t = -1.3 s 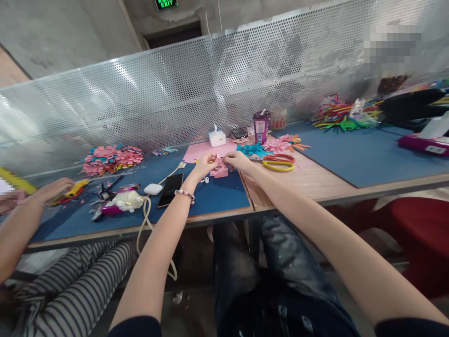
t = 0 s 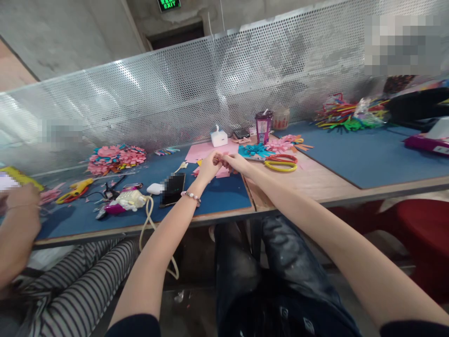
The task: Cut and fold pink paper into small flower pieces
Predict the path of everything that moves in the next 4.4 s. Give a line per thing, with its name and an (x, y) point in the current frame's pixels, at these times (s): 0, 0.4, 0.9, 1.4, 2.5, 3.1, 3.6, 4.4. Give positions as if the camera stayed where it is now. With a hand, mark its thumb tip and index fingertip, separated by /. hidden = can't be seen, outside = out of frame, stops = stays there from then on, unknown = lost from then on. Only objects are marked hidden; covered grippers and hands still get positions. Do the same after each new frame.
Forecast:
left hand: (223, 163)/(223, 157) (222, 162)/(219, 152) (223, 159)/(220, 156) (222, 159)/(219, 151) (222, 158)/(222, 156) (223, 161)/(225, 156) (221, 160)/(217, 145) (221, 159)/(218, 152)

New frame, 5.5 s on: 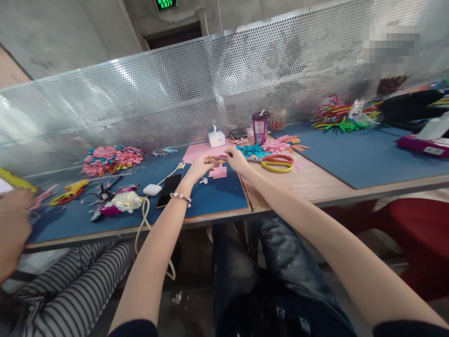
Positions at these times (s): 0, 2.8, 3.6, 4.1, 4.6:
small folded pink paper piece: (220, 157) (226, 159) (231, 155) (231, 153) (227, 157)

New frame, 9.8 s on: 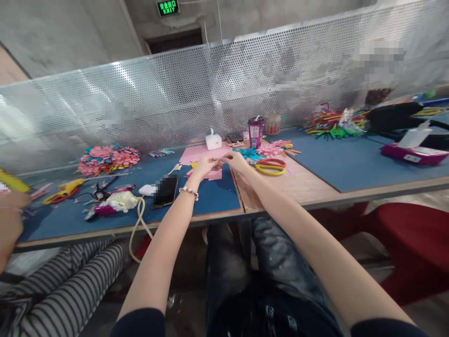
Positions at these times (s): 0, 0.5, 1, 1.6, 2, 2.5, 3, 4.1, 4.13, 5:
small folded pink paper piece: (220, 159) (223, 160) (219, 159) (218, 157) (218, 156) (216, 156) (216, 156) (216, 157) (216, 157) (201, 148)
left hand: (223, 161)/(223, 162) (225, 163)/(223, 165) (221, 159)/(221, 159) (218, 158)/(219, 157) (218, 155)/(217, 159) (215, 155)/(215, 158) (215, 155)/(213, 158) (215, 156)/(216, 160) (215, 156)/(215, 160) (200, 147)/(202, 150)
right hand: (222, 159)/(221, 161) (223, 159)/(222, 161) (222, 158)/(220, 157) (220, 156)/(218, 157) (221, 157)/(219, 157) (219, 159)/(216, 157) (218, 161)/(215, 159) (219, 155)/(221, 161) (218, 155)/(222, 161) (238, 142)/(235, 136)

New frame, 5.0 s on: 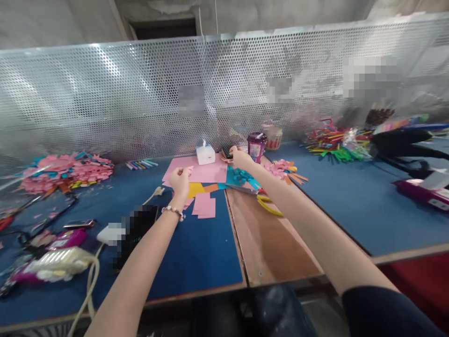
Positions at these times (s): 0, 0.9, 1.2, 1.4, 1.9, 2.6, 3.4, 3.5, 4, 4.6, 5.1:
small folded pink paper piece: (188, 170) (185, 166) (188, 166) (188, 166) (216, 179) (256, 196) (257, 204) (256, 204) (256, 206) (258, 208) (259, 209)
left hand: (187, 169)/(189, 172) (183, 167)/(184, 170) (186, 167)/(190, 168) (187, 167)/(190, 170) (215, 175)/(216, 179) (256, 197)/(255, 199) (260, 208)/(256, 211) (261, 207)/(256, 212) (261, 208)/(260, 213) (263, 209)/(261, 216) (267, 208)/(265, 217)

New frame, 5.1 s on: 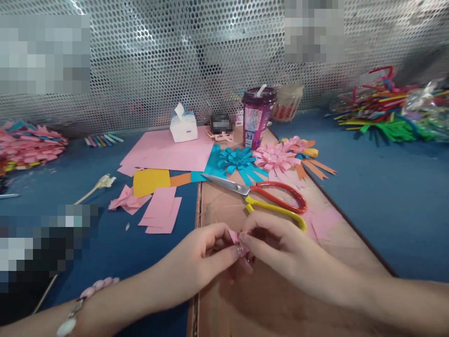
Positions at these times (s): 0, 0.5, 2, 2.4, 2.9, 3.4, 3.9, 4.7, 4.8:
small folded pink paper piece: (237, 241) (238, 239) (240, 236) (241, 241) (235, 231) (234, 235) (232, 232) (232, 227) (233, 228)
left hand: (251, 247)/(246, 257) (247, 245)/(248, 259) (246, 248)/(244, 256) (246, 250)/(244, 257) (240, 233)/(238, 244) (241, 236)/(236, 248) (240, 236)/(236, 252) (243, 233)/(236, 245) (243, 233)/(236, 246)
right hand: (239, 238)/(245, 253) (242, 238)/(248, 253) (246, 243)/(251, 256) (240, 235)/(245, 240) (250, 235)/(242, 227) (248, 248)/(236, 249) (246, 240)/(238, 246) (239, 230)/(237, 231) (239, 230)/(237, 229)

